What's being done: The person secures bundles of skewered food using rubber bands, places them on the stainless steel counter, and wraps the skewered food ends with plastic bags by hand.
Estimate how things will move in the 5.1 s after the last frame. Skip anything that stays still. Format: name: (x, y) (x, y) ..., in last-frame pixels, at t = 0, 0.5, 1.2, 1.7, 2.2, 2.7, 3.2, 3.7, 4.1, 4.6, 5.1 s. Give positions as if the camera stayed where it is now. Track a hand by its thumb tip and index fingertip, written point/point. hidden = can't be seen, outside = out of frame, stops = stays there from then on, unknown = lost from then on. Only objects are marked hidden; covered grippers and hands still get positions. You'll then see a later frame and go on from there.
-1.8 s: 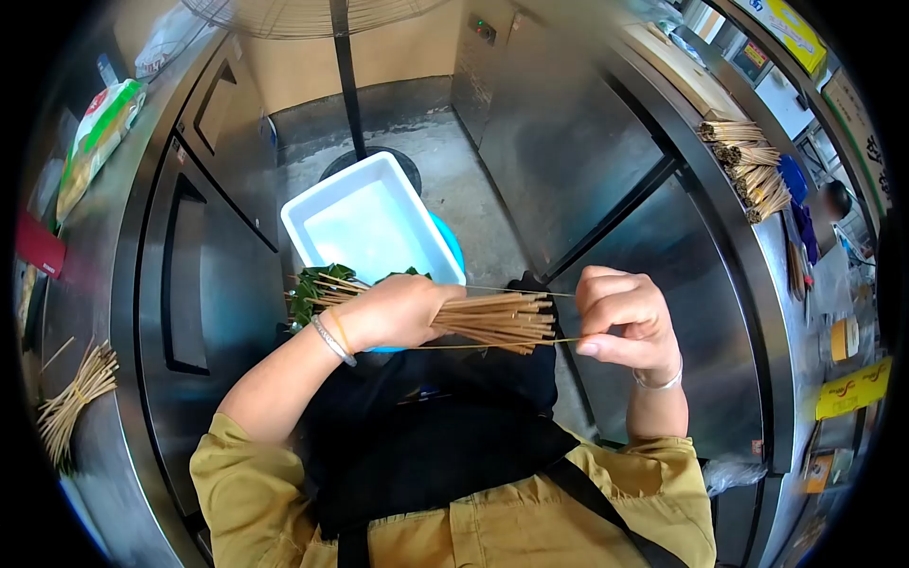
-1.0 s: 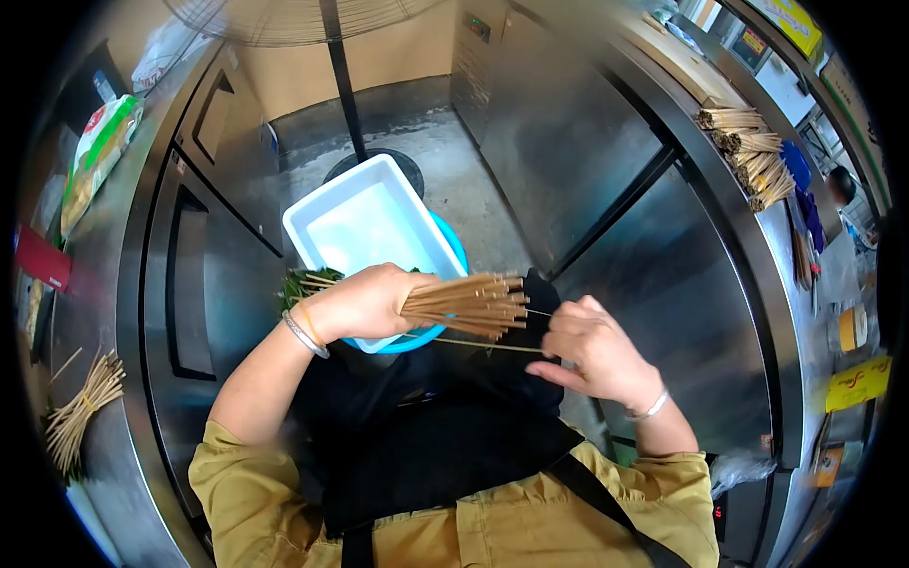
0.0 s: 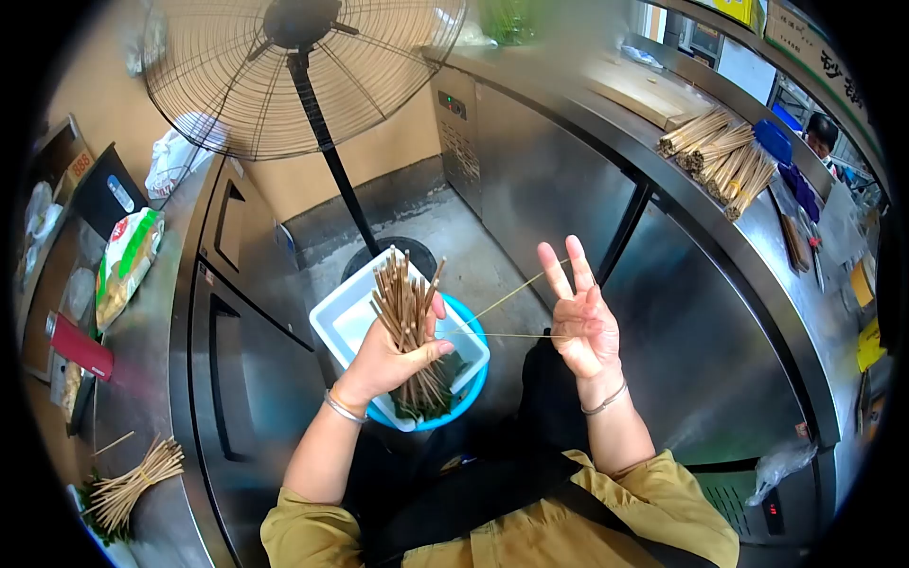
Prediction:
bundle of kelp skewers: (413, 338) (427, 337) (416, 340) (428, 332) (393, 362) (388, 361) (411, 321) (392, 342) (360, 374) (357, 344) (379, 340)
yellow rubber band: (514, 312) (519, 298) (499, 341) (503, 346) (509, 353) (492, 330) (477, 310) (501, 323) hidden hidden hidden
left hand: (454, 349)/(432, 326) (460, 336)/(462, 321) (449, 345)/(432, 309) (458, 329)/(456, 300) (421, 356)/(425, 342) (414, 359)/(421, 339) (433, 322)/(430, 287) (418, 336)/(426, 322) (421, 360)/(425, 353) (441, 388)/(441, 382) (406, 349)/(411, 315)
right hand: (587, 294)/(565, 238) (497, 346)/(510, 246) (525, 349)/(526, 352) (589, 251)/(506, 250) (588, 310)/(501, 311) (525, 383)/(511, 348) (559, 276)/(518, 271) (606, 260)/(544, 227) (523, 323)/(479, 291) (451, 405)/(444, 361) (430, 408)/(420, 410)

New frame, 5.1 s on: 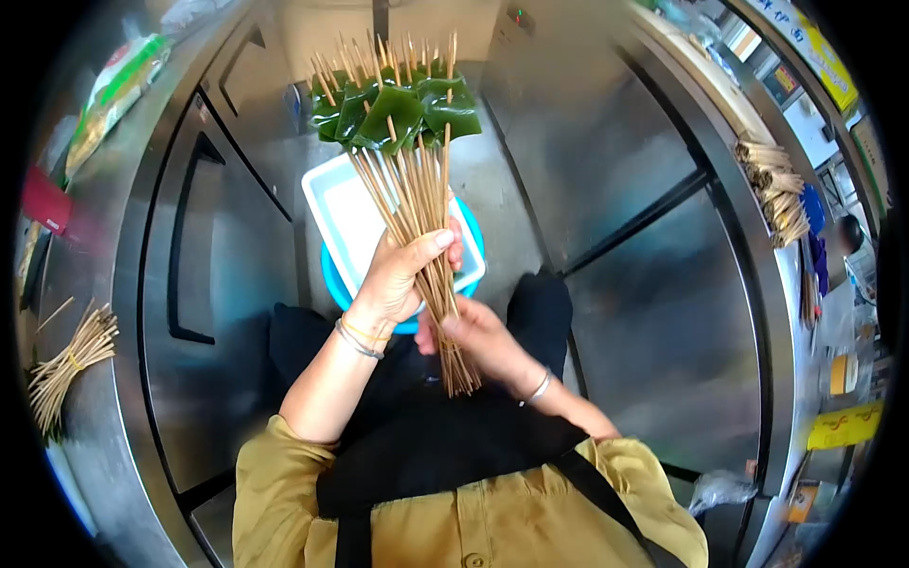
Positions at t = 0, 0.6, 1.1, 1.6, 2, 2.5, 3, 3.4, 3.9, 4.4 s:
bundle of kelp skewers: (415, 213) (437, 239) (455, 235) (469, 224) (398, 184) (122, 131) (74, 261) (81, 213) stops
bundle of kelp skewers: (68, 365) (68, 365) (68, 365) (68, 365) (68, 365) (68, 365) (68, 365) (63, 322) (74, 284) (74, 284)
left hand: (443, 235)/(449, 197) (462, 268)/(466, 233) (485, 281)/(488, 242) (499, 296)/(489, 276) (403, 269)/(397, 243) (327, 338)/(332, 320) (277, 358)/(280, 344) stops
right hand: (440, 314)/(422, 313) (462, 384)/(435, 384) (451, 392)/(444, 387) (431, 376)/(447, 374) (414, 372)/(417, 347) (139, 273)/(129, 226) (51, 382)/(33, 329) (66, 334)/(56, 307) unknown

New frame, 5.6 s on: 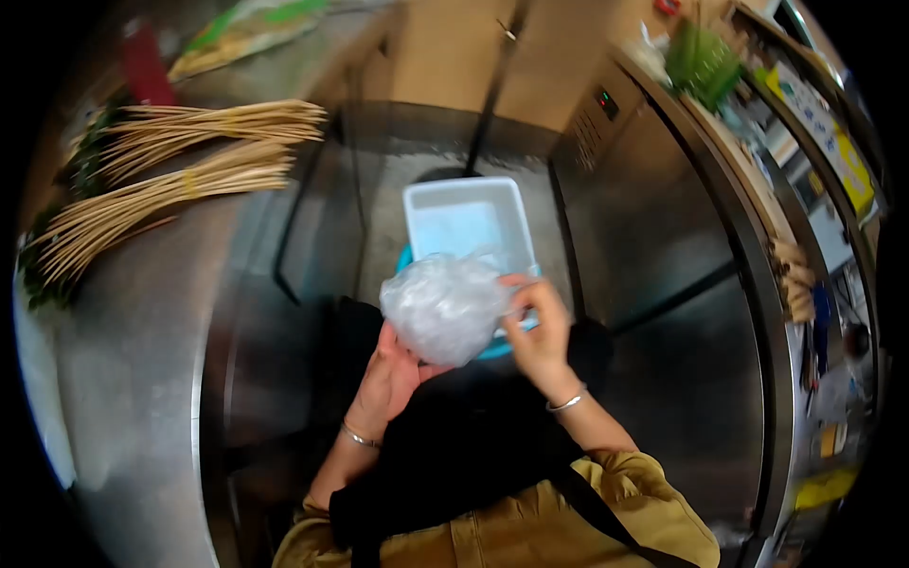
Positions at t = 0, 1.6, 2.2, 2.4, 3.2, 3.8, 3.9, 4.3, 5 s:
clear plastic bag: (440, 310) (453, 337) (472, 328) (491, 314) (471, 311) (507, 390) (497, 385) (411, 359) (487, 339)
clear plastic bag: hidden (633, 324) (842, 354) (835, 421) stops
small clear plastic bag: hidden hidden hidden hidden (599, 317) (565, 320) (577, 323) (794, 325) (864, 384)
left hand: (384, 342)/(414, 301) (447, 323)/(459, 308) (483, 342)/(485, 316) (473, 327)/(493, 315) (434, 308)/(453, 303) (507, 328)/(530, 326) (494, 336)/(510, 332) (420, 364)/(417, 349) (460, 340)/(466, 328)
right hand: (511, 313)/(519, 309) (663, 324)/(653, 307) (846, 363)/(855, 356) (813, 335)/(822, 323) (621, 304)/(617, 303) (561, 317)/(564, 313) (588, 306)/(591, 306) (828, 340)/(827, 345) unknown

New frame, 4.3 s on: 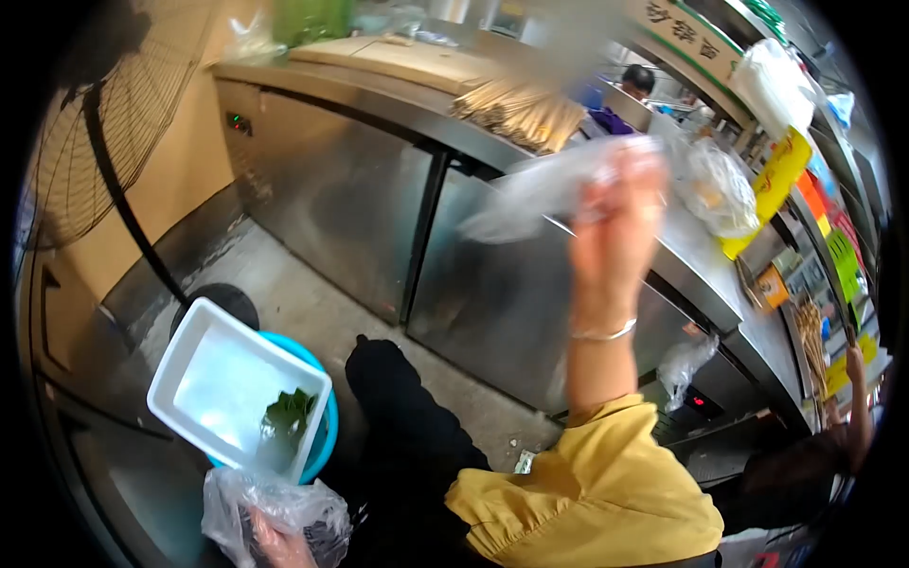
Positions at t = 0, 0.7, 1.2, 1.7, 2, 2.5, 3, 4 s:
clear plastic bag: (273, 523) (293, 456) (347, 389) (386, 444) (417, 447) (419, 460) (385, 462) (218, 507)
clear plastic bag: (717, 187) (717, 187) hidden hidden hidden (793, 303) (699, 266) (331, 482)
small clear plastic bag: (554, 185) (713, 136) (781, 276) (742, 252) (756, 262) (766, 290) hidden hidden
left hand: (281, 520)/(268, 511) (275, 484)/(273, 465) (280, 435)/(297, 415) (350, 488)/(337, 456) (376, 480)/(365, 449) (386, 502)/(369, 469) (335, 492)/(328, 458) (280, 515)/(274, 491)
right hand: (629, 159)/(633, 165) (748, 159)/(754, 160) (761, 271)/(761, 272) (704, 250)/(715, 241) (748, 265)/(772, 253) (798, 282)/(791, 280) (681, 306)/(676, 294) (315, 470)/(280, 432)

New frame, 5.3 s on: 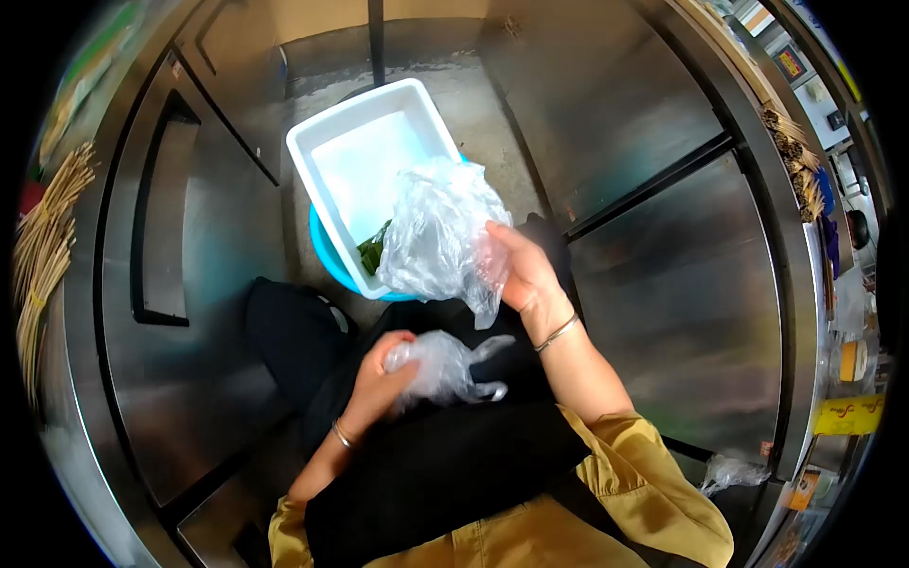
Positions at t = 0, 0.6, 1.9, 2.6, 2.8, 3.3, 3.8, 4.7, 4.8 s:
clear plastic bag: (440, 369) (367, 313) (196, 276) (299, 322) (318, 330) (348, 334) (320, 353) (334, 364) (330, 370)
clear plastic bag: (440, 239) (417, 216) (419, 292) (396, 230) (395, 212) (396, 201) (304, 251) (327, 238) (319, 247)
left hand: (412, 366)/(416, 340) (331, 259)/(339, 253) (211, 307)/(183, 297) (255, 267)/(257, 280) (302, 277)/(291, 274) (301, 275)/(316, 266) (276, 318)/(286, 314) (291, 332)/(298, 316) (289, 334)/(294, 318)
right hand: (491, 223)/(478, 221) (510, 185)/(505, 180) (505, 188)/(482, 160) (525, 196)/(506, 187) (511, 156)/(493, 149) (468, 124)/(463, 117) unknown

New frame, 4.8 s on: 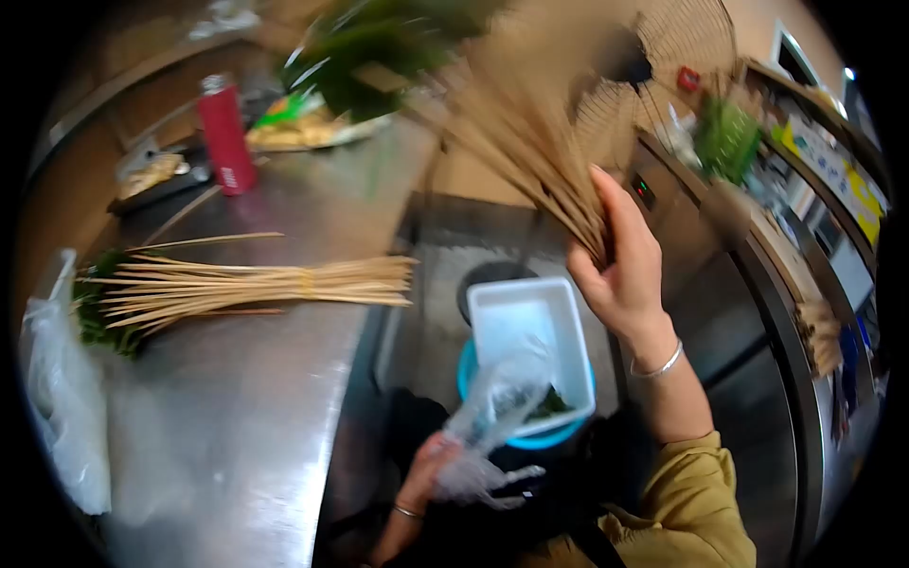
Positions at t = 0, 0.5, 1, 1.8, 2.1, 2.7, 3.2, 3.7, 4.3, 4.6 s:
bundle of kelp skewers: (490, 128) (635, 394) (580, 433) (579, 462) (578, 450) (609, 411) (572, 380) (568, 377) (559, 391) (563, 393)
clear plastic bag: (476, 479) (494, 477) (511, 465) (530, 460) (560, 487) (564, 481) (569, 465) (574, 476) (563, 485) (567, 489)
clear plastic bag: (500, 398) (523, 387) (524, 385) (549, 388) (566, 398) (606, 357) (605, 304) (604, 291) (594, 328) (620, 341)
left hand: (455, 446)/(459, 437) (480, 433)/(491, 409) (509, 415)/(497, 374) (540, 419)/(536, 383) (564, 463)/(586, 442) (560, 440)/(559, 441) (595, 399)/(591, 396) (596, 424)/(593, 405) (587, 439)/(582, 411) (587, 433)/(572, 390)
right hand: (574, 242)/(589, 173) (644, 447)/(636, 423) (619, 475)/(610, 447) (611, 478)/(605, 447) (610, 464)/(607, 431) (612, 450)/(607, 429) (578, 419)/(599, 382) (677, 331)/(701, 304) (617, 458)/(619, 446) (673, 450)/(684, 439)

